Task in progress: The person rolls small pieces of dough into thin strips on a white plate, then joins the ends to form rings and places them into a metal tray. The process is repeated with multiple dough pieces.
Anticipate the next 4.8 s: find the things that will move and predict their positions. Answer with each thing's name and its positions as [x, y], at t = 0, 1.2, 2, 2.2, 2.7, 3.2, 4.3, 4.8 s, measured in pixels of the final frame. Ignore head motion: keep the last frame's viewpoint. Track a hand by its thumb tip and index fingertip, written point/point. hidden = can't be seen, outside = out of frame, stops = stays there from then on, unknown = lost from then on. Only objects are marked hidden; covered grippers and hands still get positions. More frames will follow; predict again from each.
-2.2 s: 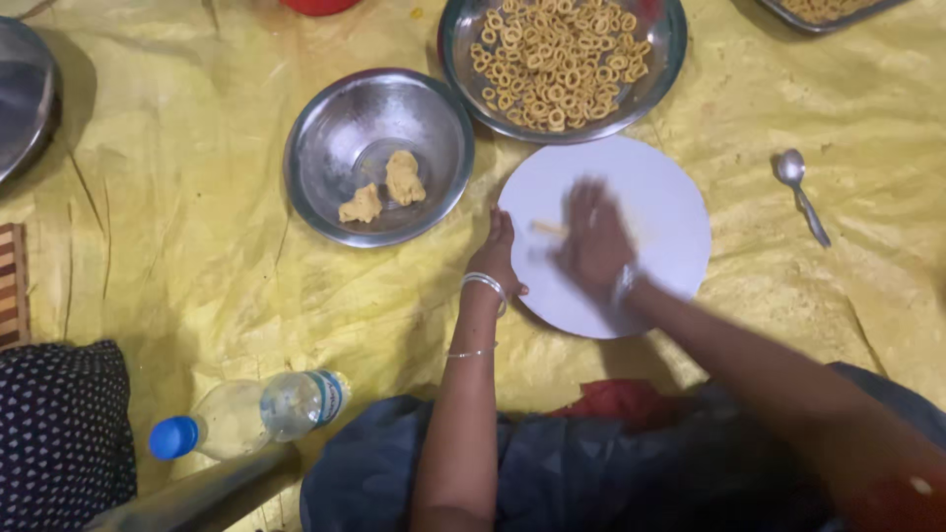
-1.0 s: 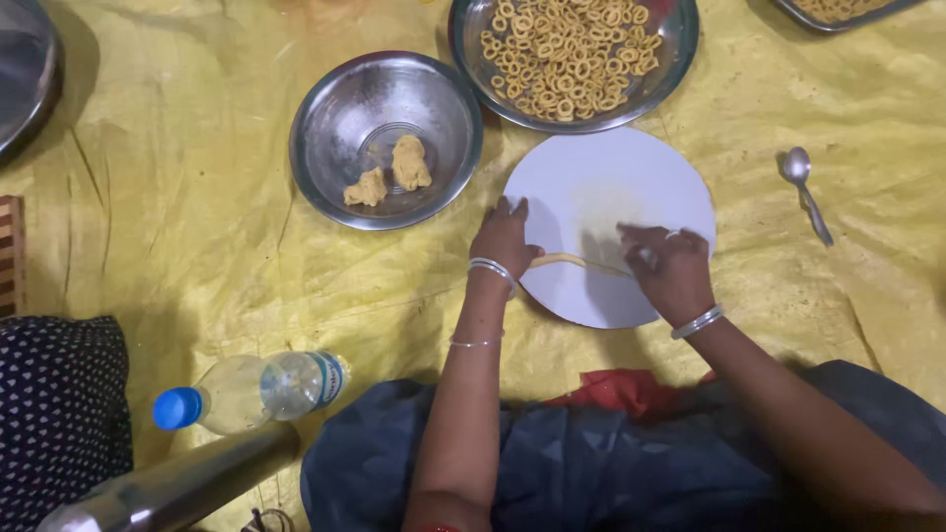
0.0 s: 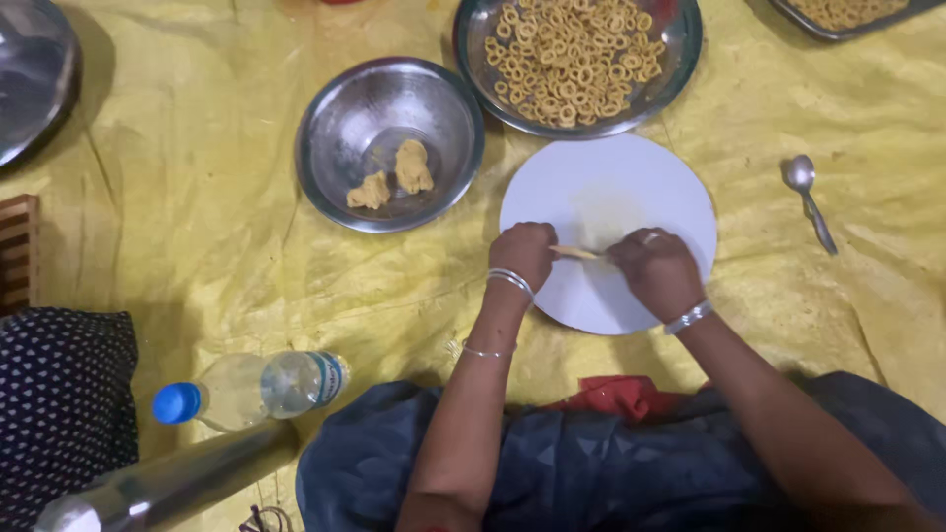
long yellow dough strip: [578, 253] [591, 224] [573, 214] [580, 238] [583, 246] [578, 254] [552, 231] [553, 235]
left hand: [554, 252]/[550, 247] [525, 290]/[509, 212] [518, 287]/[498, 196] [521, 290]/[498, 195] [522, 292]/[501, 197] [540, 284]/[522, 202] [520, 236]/[522, 223] [528, 234]/[534, 215]
right hand: [617, 256]/[614, 253] [543, 246]/[558, 191] [552, 187]/[580, 131] [555, 221]/[581, 165] [583, 209]/[612, 153] [588, 246]/[611, 193] [579, 294]/[597, 227] [571, 286]/[582, 229]

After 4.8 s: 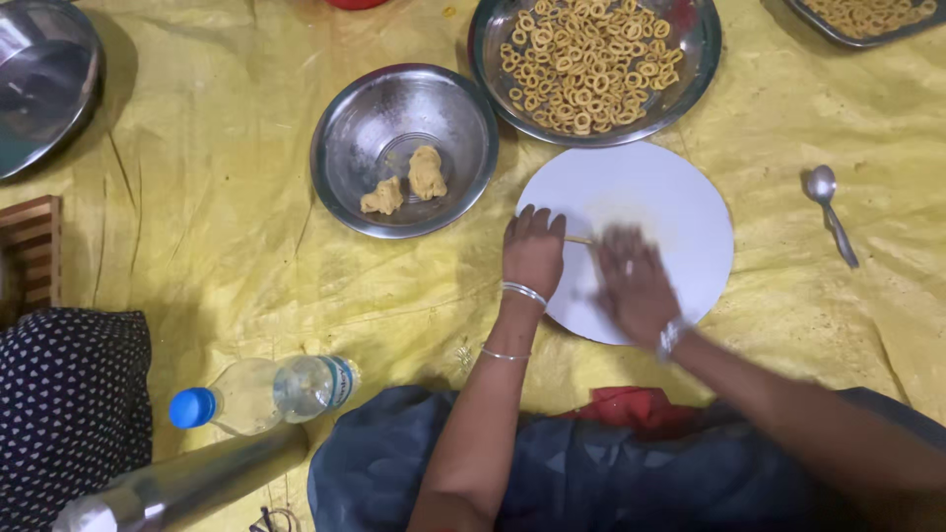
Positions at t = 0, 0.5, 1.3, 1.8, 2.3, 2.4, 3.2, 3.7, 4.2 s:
long yellow dough strip: [576, 239] [577, 232] [575, 234] [576, 231] [555, 235] stops
small dough ring piece: hidden hidden hidden [652, 218] [646, 221] [651, 220] [614, 244] [613, 251] [615, 258]
left hand: [549, 237]/[557, 218] [568, 247]/[568, 244] [559, 238]/[576, 217] [560, 236]/[575, 218] [608, 257]/[613, 258] [624, 256]/[631, 257] [611, 243]/[616, 238] [609, 241]/[613, 239] [616, 255]/[612, 264]
right hand: [591, 292]/[605, 235] [606, 202]/[636, 153] [613, 255]/[633, 194] [637, 180]/[661, 140] [649, 222]/[653, 216] [654, 227]/[657, 220] [637, 244]/[637, 234] [630, 252]/[636, 244] [623, 256]/[630, 249]

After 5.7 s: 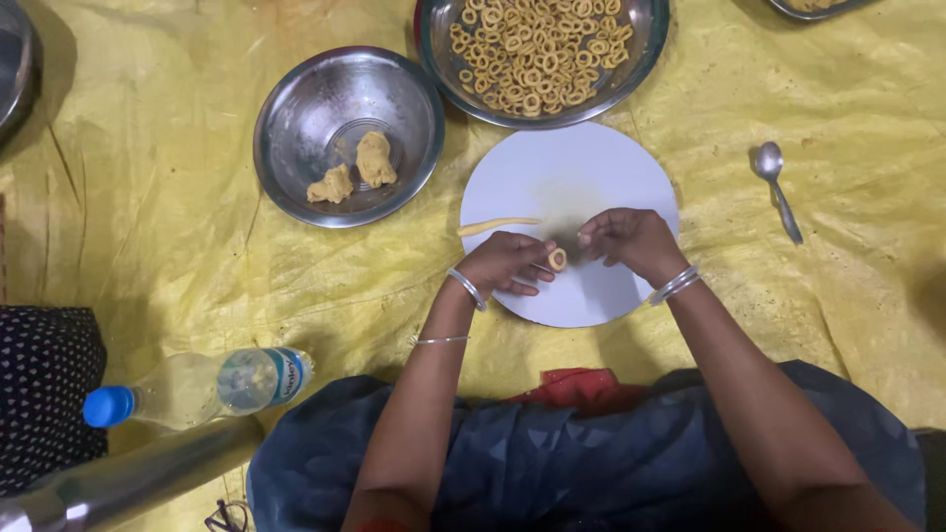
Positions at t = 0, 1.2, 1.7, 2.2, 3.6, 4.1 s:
long yellow dough strip: [498, 223] [498, 223] [539, 220] [545, 250] [543, 258] [562, 211]
left hand: [553, 246]/[553, 259] [521, 180]/[516, 165] [515, 230]/[528, 218] [616, 281]/[592, 224] [616, 270]/[597, 217] [563, 172]/[531, 117]
right hand: [586, 237]/[586, 235] [591, 244]/[586, 242] [602, 221]/[601, 208] [616, 203]/[616, 192] [653, 186]/[684, 162] [658, 186]/[689, 164]

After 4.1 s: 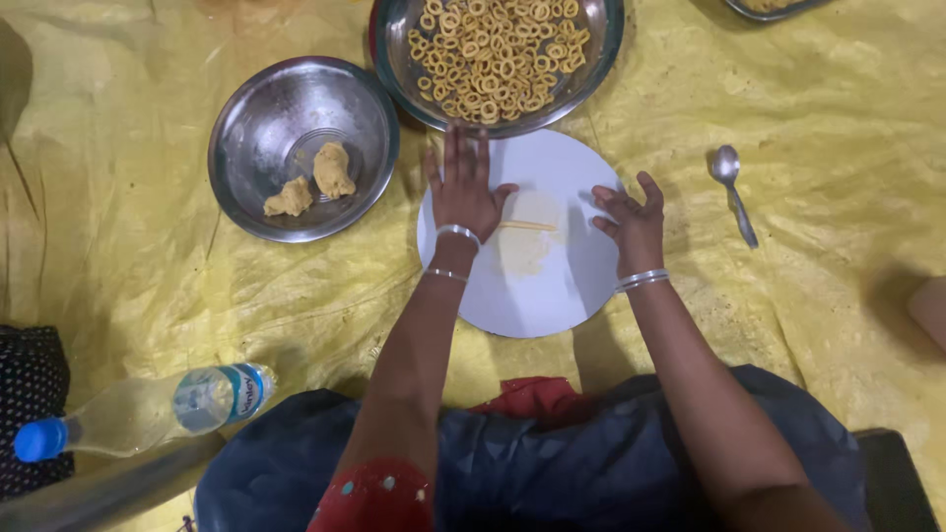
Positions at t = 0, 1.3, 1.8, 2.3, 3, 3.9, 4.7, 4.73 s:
long yellow dough strip: [517, 225] [551, 270] [550, 239] [507, 263] [486, 244] [494, 246] [505, 275] [504, 278]
left hand: [517, 186]/[483, 132] [556, 299]/[543, 241] [547, 246]/[541, 182] [489, 292]/[461, 242] [474, 265]/[461, 220] [450, 239]/[438, 213] stops
right hand: [611, 199]/[644, 176] [618, 199]/[646, 180] [618, 199]/[646, 180] [568, 230]/[597, 184] [495, 227]/[528, 171] [485, 266]/[507, 203] [476, 335]/[495, 267] [476, 348]/[496, 279]

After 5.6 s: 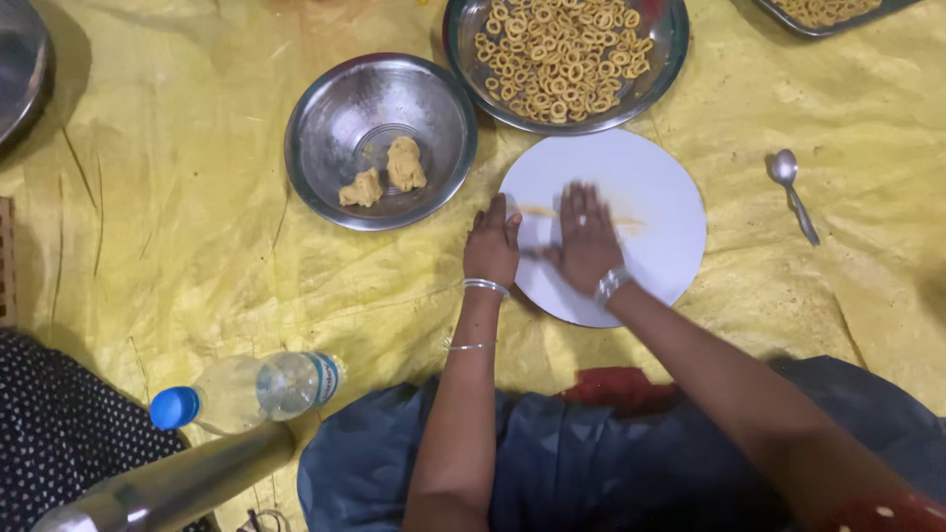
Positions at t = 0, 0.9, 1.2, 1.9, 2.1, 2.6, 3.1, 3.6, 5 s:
long yellow dough strip: [575, 216] [569, 211] [578, 229] [557, 235] [545, 224] [531, 222] stops
left hand: [517, 217]/[501, 196] [518, 219]/[500, 196] [524, 221]/[505, 198] [540, 244]/[528, 231] [528, 237]/[514, 231] [528, 232]/[515, 207] [529, 231]/[516, 206] [527, 232]/[513, 205] [529, 224]/[516, 199]
right hand: [539, 253]/[567, 194] [565, 252]/[591, 196] [580, 294]/[609, 233] [573, 276]/[596, 215] [566, 242]/[594, 187] [560, 246]/[597, 193] [586, 285]/[612, 227] [594, 270]/[623, 217] [598, 237]/[624, 183]

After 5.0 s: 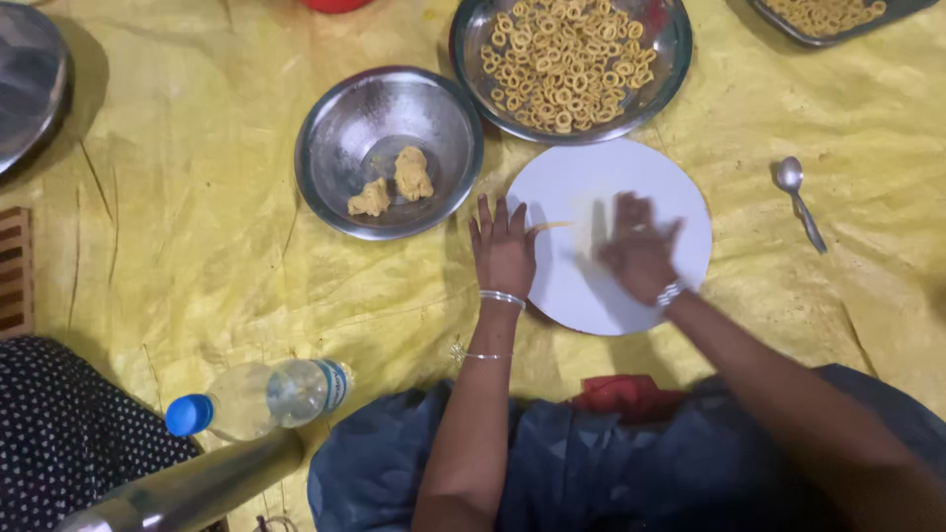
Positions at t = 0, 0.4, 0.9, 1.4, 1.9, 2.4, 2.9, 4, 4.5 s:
long yellow dough strip: [538, 226] [549, 225] [529, 226] [529, 226] [529, 226] [529, 226] [529, 226] [529, 226] [557, 225]
small dough ring piece: hidden [598, 253] [595, 235] [595, 242] [593, 250] [597, 276] [597, 287] [583, 248] [616, 213]
left hand: [533, 229]/[521, 205] [547, 234]/[545, 239] [574, 235]/[579, 233] [581, 240]/[585, 234] [584, 250]/[570, 221] [593, 269]/[569, 223] [595, 278]/[576, 238] [588, 261]/[579, 233] [558, 237]/[559, 219]
right hand: [600, 243]/[626, 190] [611, 268]/[608, 252] [613, 234]/[615, 219] [605, 243]/[600, 229] [597, 250]/[601, 226] [609, 269]/[600, 260] [609, 277]/[603, 269] [609, 243]/[590, 253] [635, 235]/[624, 213]

